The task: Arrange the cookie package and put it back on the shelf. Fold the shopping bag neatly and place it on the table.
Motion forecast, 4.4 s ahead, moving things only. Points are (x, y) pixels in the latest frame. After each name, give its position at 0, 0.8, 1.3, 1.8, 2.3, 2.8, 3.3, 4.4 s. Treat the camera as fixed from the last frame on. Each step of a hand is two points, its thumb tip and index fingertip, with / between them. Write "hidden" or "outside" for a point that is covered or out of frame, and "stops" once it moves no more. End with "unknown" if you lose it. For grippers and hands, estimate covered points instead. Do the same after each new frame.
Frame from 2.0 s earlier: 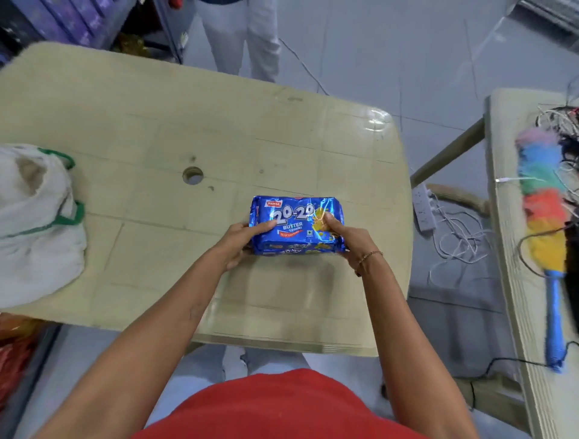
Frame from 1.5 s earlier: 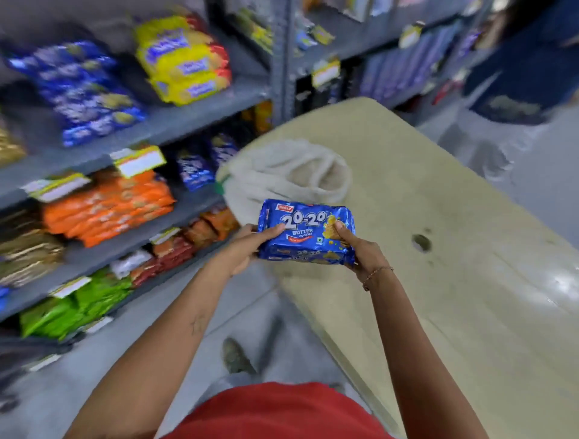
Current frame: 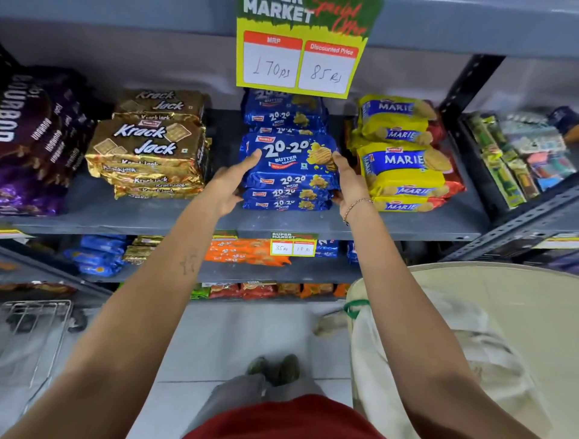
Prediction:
white cloth shopping bag with green handles: (435, 365) (435, 365) (427, 372) (447, 385) outside outside outside outside
left hand: (262, 155)/(260, 167) (383, 290)/(377, 290) (409, 318)/(395, 307) (458, 304)/(453, 299) outside outside (561, 357)/outside outside
right hand: (329, 153)/(336, 173) (400, 294)/(396, 297) outside outside outside outside outside outside

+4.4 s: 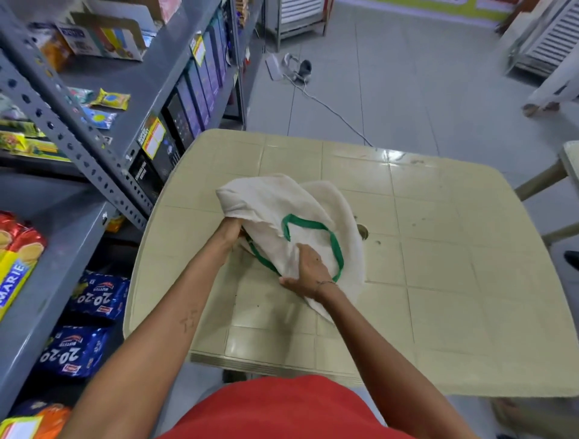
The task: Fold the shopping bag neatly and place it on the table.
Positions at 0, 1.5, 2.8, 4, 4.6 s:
white cloth shopping bag with green handles: (294, 234) (320, 129) (287, 225) (281, 241) (278, 261)
left hand: (250, 206)/(256, 207) (176, 79)/(181, 69) (202, 187)/(201, 181) (173, 305)/(189, 290) (180, 322)/(184, 318)
right hand: (278, 278)/(300, 245) (454, 95)/(467, 81) (385, 243)/(402, 230) (374, 308)/(365, 303) (369, 339)/(375, 336)

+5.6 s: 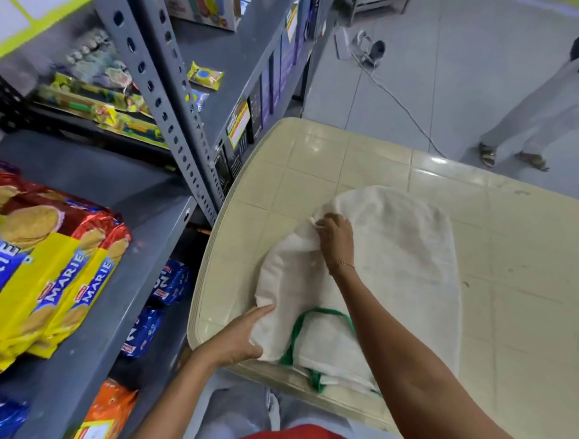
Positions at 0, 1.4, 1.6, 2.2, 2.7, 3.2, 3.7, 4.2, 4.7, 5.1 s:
white cloth shopping bag with green handles: (366, 285) (418, 304) (414, 301) (417, 308) (423, 310) (421, 319) (444, 294) (435, 283) (441, 285) (437, 281)
left hand: (258, 349)/(275, 303) (462, 420)/(488, 369) (484, 430)/(485, 376) (409, 334)/(382, 304) (360, 337)/(346, 329) (368, 380)/(351, 349) (385, 288)/(391, 290) (387, 301)/(372, 286) (407, 294)/(387, 264) (383, 275)/(375, 268)
right hand: (321, 229)/(318, 230) (488, 207)/(467, 218) (484, 224)/(468, 233) (455, 251)/(456, 236) (457, 363)/(461, 365) (441, 415)/(438, 407) (494, 342)/(481, 343) (468, 322)/(475, 332) (476, 341)/(457, 327) (475, 311)/(475, 313)

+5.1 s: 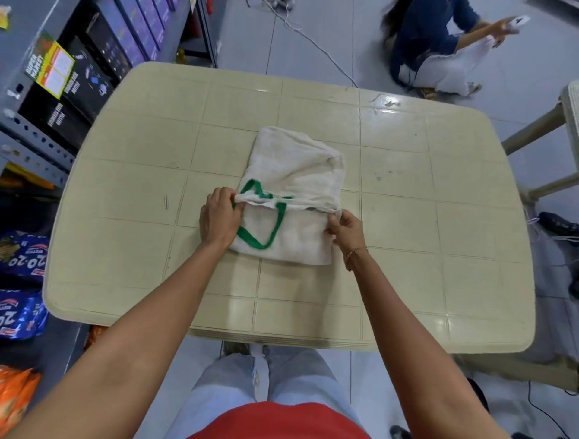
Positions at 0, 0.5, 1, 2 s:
white cloth shopping bag with green handles: (289, 196) (288, 193) (289, 238) (293, 218)
left hand: (238, 201)/(231, 197) (266, 254)/(272, 216) (265, 234)/(266, 221) (289, 214)/(277, 186)
right hand: (328, 217)/(327, 219) (303, 252)/(300, 224) (306, 257)/(307, 262) (317, 222)/(335, 206)

